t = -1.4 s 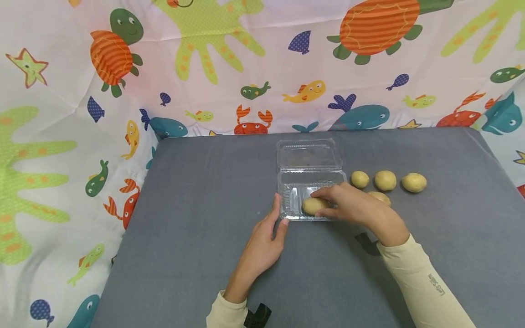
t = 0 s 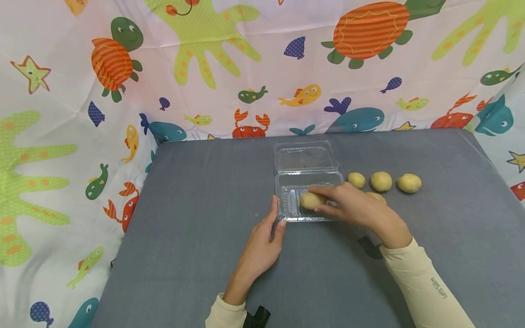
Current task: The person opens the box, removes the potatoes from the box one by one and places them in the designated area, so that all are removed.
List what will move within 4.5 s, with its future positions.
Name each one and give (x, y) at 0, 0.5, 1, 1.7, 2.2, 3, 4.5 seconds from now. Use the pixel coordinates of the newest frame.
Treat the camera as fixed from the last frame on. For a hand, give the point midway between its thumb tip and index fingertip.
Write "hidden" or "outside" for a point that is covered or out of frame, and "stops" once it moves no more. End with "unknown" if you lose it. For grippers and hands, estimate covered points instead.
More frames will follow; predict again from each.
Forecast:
yellow potato: (313, 200) (316, 196) (323, 191) (339, 187) (353, 187) (375, 190) (405, 201)
right hand: (313, 201) (317, 196) (325, 193) (340, 190) (354, 189) (377, 191) (405, 202)

